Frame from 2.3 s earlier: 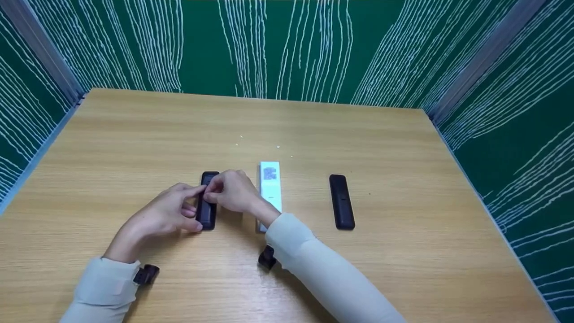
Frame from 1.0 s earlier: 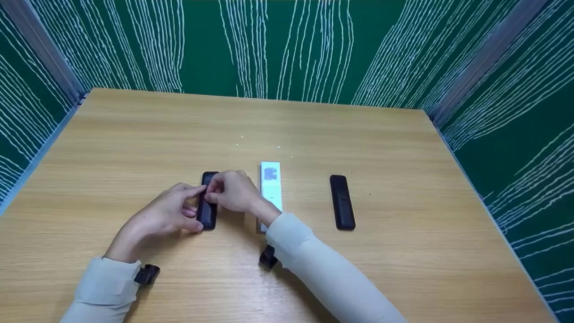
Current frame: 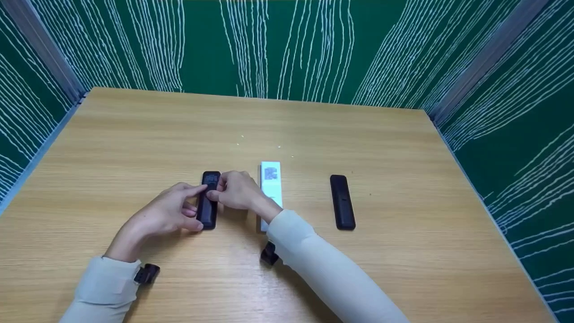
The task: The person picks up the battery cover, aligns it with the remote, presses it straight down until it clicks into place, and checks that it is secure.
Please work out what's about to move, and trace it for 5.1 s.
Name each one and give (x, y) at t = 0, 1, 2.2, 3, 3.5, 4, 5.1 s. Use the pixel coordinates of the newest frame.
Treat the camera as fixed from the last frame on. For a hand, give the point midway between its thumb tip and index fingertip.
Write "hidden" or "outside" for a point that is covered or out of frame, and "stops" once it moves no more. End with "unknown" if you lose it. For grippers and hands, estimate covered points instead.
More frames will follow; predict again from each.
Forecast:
right hand: (226, 193) (227, 194) (227, 195) (227, 196) (227, 198) (226, 205) (227, 210)

